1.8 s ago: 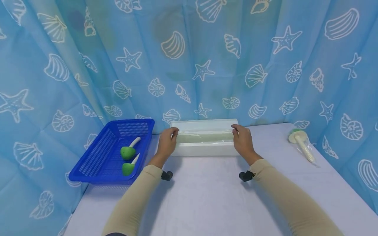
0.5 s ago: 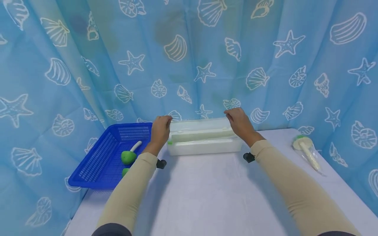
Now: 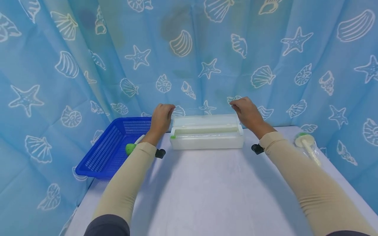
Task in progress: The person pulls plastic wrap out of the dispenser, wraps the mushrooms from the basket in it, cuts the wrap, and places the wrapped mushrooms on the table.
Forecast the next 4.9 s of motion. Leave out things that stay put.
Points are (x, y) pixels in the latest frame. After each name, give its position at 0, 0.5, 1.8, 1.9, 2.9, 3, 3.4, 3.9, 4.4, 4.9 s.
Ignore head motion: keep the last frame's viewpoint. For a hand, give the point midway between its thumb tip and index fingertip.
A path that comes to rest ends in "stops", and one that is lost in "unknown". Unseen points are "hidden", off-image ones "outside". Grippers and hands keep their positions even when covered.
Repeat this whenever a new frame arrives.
clear plastic wrap sheet: (203, 119) (203, 117) (201, 109) (201, 108) (202, 102) (201, 102) (203, 102) (203, 100) (204, 105) (212, 124)
left hand: (178, 108) (178, 103) (173, 92) (172, 91) (166, 82) (166, 81) (166, 82) (163, 77) (167, 88) (176, 124)
right hand: (232, 107) (234, 103) (230, 93) (231, 91) (234, 80) (234, 78) (237, 79) (238, 72) (243, 78) (260, 106)

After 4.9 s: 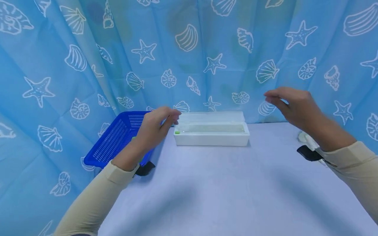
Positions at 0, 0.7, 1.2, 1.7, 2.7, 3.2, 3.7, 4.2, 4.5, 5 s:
clear plastic wrap sheet: (217, 118) (212, 171) stops
green-capped mushroom with white stem: (141, 138) (141, 138) (141, 138) (141, 138) (141, 138) (141, 138) (141, 138) (143, 136) (142, 136) (154, 119)
left hand: (182, 116) (184, 192) (182, 204) (182, 196) (178, 132) (173, 122) (152, 125) (150, 135) (148, 134) (160, 118)
right hand: (265, 99) (245, 195) (243, 208) (248, 202) (248, 129) (246, 123) stops

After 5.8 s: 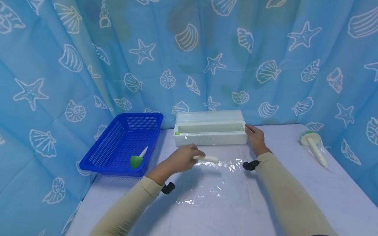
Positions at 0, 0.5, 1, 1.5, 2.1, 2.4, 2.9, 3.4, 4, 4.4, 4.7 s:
clear plastic wrap sheet: (212, 174) (212, 174) (212, 174) (212, 174) (213, 172) (213, 173) (212, 169) (211, 162) (213, 161) stops
green-capped mushroom with white stem: (200, 159) (215, 173) (215, 174) (209, 174) (208, 173) (208, 173) (208, 173) (208, 173) (209, 166) stops
left hand: (203, 157) (215, 171) (217, 169) (205, 158) (185, 202) (184, 200) (182, 187) (186, 161) (191, 159) (194, 164) (193, 165)
right hand: (247, 126) (247, 126) (247, 126) (249, 125) (248, 170) (243, 204) (244, 192) (239, 167) (237, 164) (233, 168) (232, 169)

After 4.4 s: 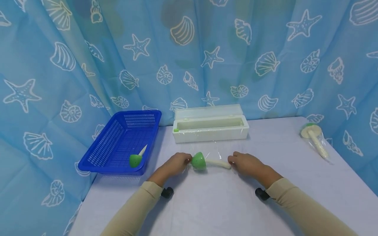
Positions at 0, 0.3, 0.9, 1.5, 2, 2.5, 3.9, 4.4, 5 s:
clear plastic wrap sheet: (212, 157) (213, 156) (213, 154) (213, 147) (212, 149) (212, 148) (213, 143) (213, 146) (210, 142)
green-capped mushroom with white stem: (209, 163) (208, 162) (209, 159) (210, 152) (209, 152) (209, 152) (210, 145) (211, 149) (200, 143)
left hand: (193, 161) (192, 162) (194, 161) (194, 153) (193, 150) (195, 146) (201, 148) (194, 142) (184, 127)
right hand: (233, 164) (232, 165) (232, 160) (235, 151) (234, 151) (227, 152) (226, 148) (228, 141) (206, 130)

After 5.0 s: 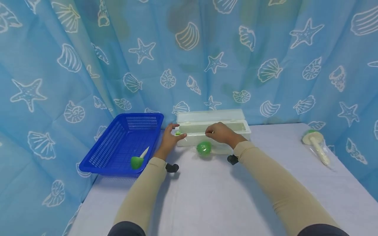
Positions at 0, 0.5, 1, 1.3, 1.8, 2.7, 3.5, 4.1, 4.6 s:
small green slide cutter: (178, 133) (178, 133) hidden hidden hidden hidden hidden hidden (247, 130)
left hand: (186, 130) (189, 136) (186, 135) (186, 136) (188, 136) (188, 136) (190, 137) (192, 142) (193, 140)
right hand: (208, 134) (188, 132) (182, 135) (183, 133) (193, 131) unknown

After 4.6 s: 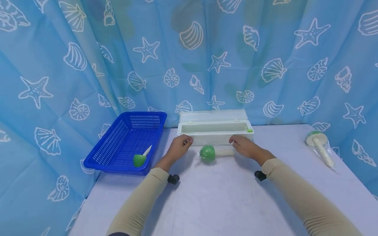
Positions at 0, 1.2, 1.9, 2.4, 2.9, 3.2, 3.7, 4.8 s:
clear plastic wrap sheet: (218, 151) (222, 148) (219, 149) (218, 133) (230, 136) (237, 138) (237, 140) (236, 141)
green-capped mushroom with white stem: (216, 153) (215, 150) (213, 149) (210, 135) (221, 138) (227, 141) (227, 141) (220, 144)
left hand: (196, 139) (210, 149) (211, 141) (206, 135) (216, 142) (223, 146) (225, 141) (214, 130)
right hand: (233, 142) (227, 147) (225, 158) (232, 137) (242, 124) (246, 122) (245, 121) (241, 131)

